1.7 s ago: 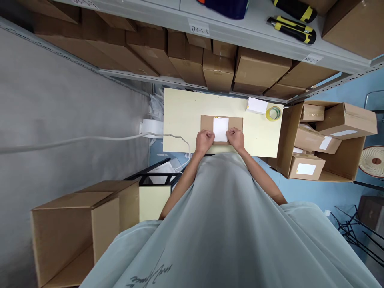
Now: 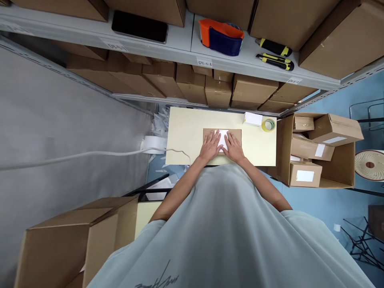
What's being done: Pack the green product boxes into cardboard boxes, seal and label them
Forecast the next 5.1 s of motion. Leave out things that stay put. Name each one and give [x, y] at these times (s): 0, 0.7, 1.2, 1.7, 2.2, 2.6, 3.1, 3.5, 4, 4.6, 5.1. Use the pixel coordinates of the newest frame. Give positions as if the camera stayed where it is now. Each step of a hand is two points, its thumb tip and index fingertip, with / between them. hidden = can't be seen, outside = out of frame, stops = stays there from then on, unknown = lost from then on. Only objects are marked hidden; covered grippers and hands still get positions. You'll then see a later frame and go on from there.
white shipping label: [223, 140] [214, 132] stops
orange and blue tape dispenser: [222, 37] [222, 37] [222, 37] [220, 38] [222, 51] [234, 134] [243, 144] [244, 149] [243, 151] [249, 160] [250, 150]
left hand: [222, 145]/[221, 134] [213, 153]/[218, 145] [212, 149]/[213, 136] [213, 64]/[205, 44] [212, 85]/[204, 68] [221, 129]/[221, 120] [231, 141]/[235, 135] [237, 145]/[239, 143] [238, 144]/[237, 146] [236, 156]/[233, 159] [223, 153]/[222, 155]
right hand: [222, 147]/[224, 136] [229, 154]/[229, 144] [224, 148]/[228, 137] [215, 55]/[222, 38] [220, 63]/[224, 60] [231, 142]/[234, 142] [239, 151]/[243, 152] [242, 155]/[244, 154] [242, 159]/[246, 156] [248, 166]/[251, 164] [251, 156]/[253, 152]

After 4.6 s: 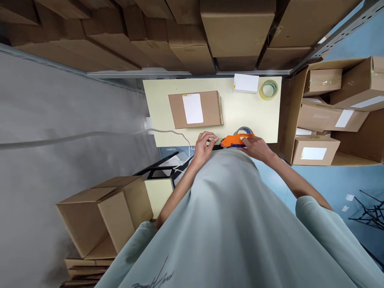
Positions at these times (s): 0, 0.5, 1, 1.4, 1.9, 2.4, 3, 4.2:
small brown cardboard box: [196, 110] [196, 110] [196, 110] [196, 110] [196, 110] [196, 110] [197, 111] [193, 118]
orange and blue tape dispenser: [238, 140] [243, 126] [242, 129] [241, 124] [240, 120] [239, 121] [235, 127] [226, 116]
left hand: [217, 138]/[217, 140] [210, 132]/[208, 135] [209, 135]/[209, 135] [210, 130]/[209, 131] [210, 125]/[209, 127] [215, 130]/[214, 128] [226, 113]/[219, 97] [200, 112]/[178, 108]
right hand: [236, 148]/[242, 144] [243, 134]/[246, 128] [242, 136]/[244, 127] [241, 130]/[245, 123] [239, 127]/[243, 123] [239, 128]/[242, 124] [240, 130]/[238, 127] [229, 122]/[228, 116]

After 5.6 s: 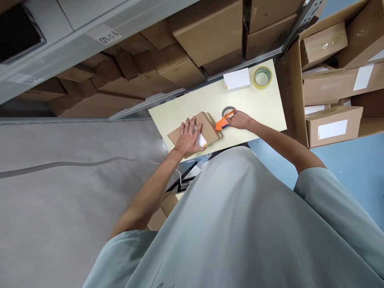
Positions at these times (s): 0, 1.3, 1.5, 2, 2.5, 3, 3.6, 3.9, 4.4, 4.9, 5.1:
small brown cardboard box: [195, 134] [192, 136] [194, 135] [194, 134] [196, 134] [174, 144] [174, 144] [181, 138] [192, 134] stops
white shipping label: [201, 141] [190, 140] [193, 140] [193, 140] [195, 139] [157, 152] [157, 152] [179, 141] [192, 136] stops
orange and blue tape dispenser: [225, 121] [247, 110] [223, 110] [219, 123] [222, 90] [204, 76] outside outside stops
left hand: [206, 149]/[202, 123] [216, 141]/[216, 136] [218, 144]/[219, 141] [219, 142]/[220, 140] [221, 144]/[222, 142] [185, 96]/[153, 74] [89, 22]/outside [177, 128]/[158, 125] [200, 134]/[177, 137] [200, 134]/[176, 134] [200, 134]/[176, 134]
right hand: [230, 124]/[228, 119] [252, 111]/[251, 109] [231, 111]/[227, 108] [222, 127]/[220, 123] [214, 103]/[219, 99] [190, 93]/[197, 81] outside [197, 96]/[200, 90] [227, 130]/[223, 128] [223, 122]/[219, 122] [217, 120]/[215, 123]

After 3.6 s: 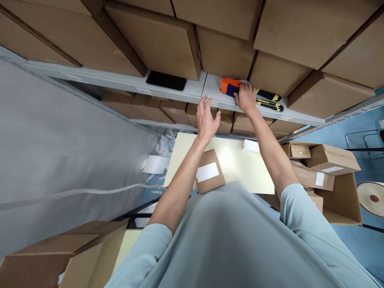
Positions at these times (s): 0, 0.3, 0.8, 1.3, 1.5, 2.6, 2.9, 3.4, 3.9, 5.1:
small brown cardboard box: [209, 171] [209, 169] [210, 169] [210, 168] [210, 168] [210, 168] [209, 168] [230, 166] [230, 167] [230, 161]
white shipping label: [207, 172] [212, 170] [211, 171] [211, 170] [211, 169] [212, 169] [211, 169] hidden hidden [230, 161]
left hand: [221, 110]/[212, 97] [204, 160]/[191, 152] [212, 171]/[191, 166] [211, 171]/[192, 163] [212, 171]/[192, 163] [213, 171]/[194, 162] [213, 171]/[194, 162] [220, 171]/[211, 165] [226, 167]/[215, 159] unknown
right hand: [231, 87]/[239, 83] [233, 148]/[233, 144] [231, 177]/[228, 174] [233, 169]/[228, 168] [229, 167]/[225, 167] [222, 166]/[224, 161] [216, 165]/[219, 162] [227, 175]/[225, 163] [226, 177]/[227, 166] [244, 168]/[246, 167]

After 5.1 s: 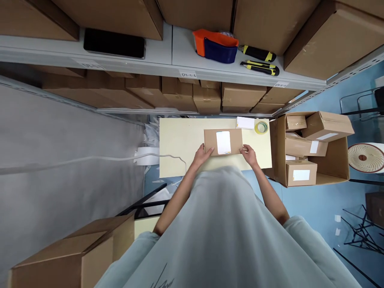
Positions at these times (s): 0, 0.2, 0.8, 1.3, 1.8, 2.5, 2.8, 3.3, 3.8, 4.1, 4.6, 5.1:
small brown cardboard box: [223, 142] [223, 142] [222, 142] [222, 140] [229, 146] [272, 149] [296, 147] [319, 150] [325, 168] [325, 168] [325, 168] hidden
white shipping label: [223, 142] [223, 142] hidden hidden [228, 149] [287, 152] [318, 151] [339, 152] hidden hidden hidden hidden

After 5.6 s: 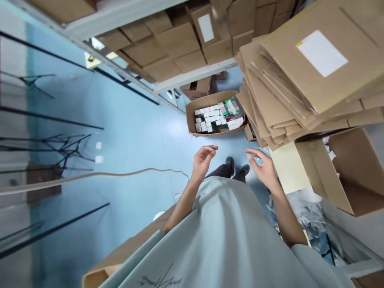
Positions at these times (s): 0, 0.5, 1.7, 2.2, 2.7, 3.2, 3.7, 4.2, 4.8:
green product box: hidden [208, 129] [208, 129] [208, 129] [208, 131] [210, 127] [203, 121] [196, 118] [222, 194]
left hand: [216, 150]/[213, 152] [175, 134]/[175, 138] unknown
right hand: [248, 155]/[243, 152] [183, 128]/[188, 130] [201, 123]/[203, 124] [207, 130]/[209, 130] [207, 130]/[212, 129] [208, 129]/[213, 126] [202, 121]/[209, 120] [194, 124]/[210, 121] [225, 224]/[236, 217]

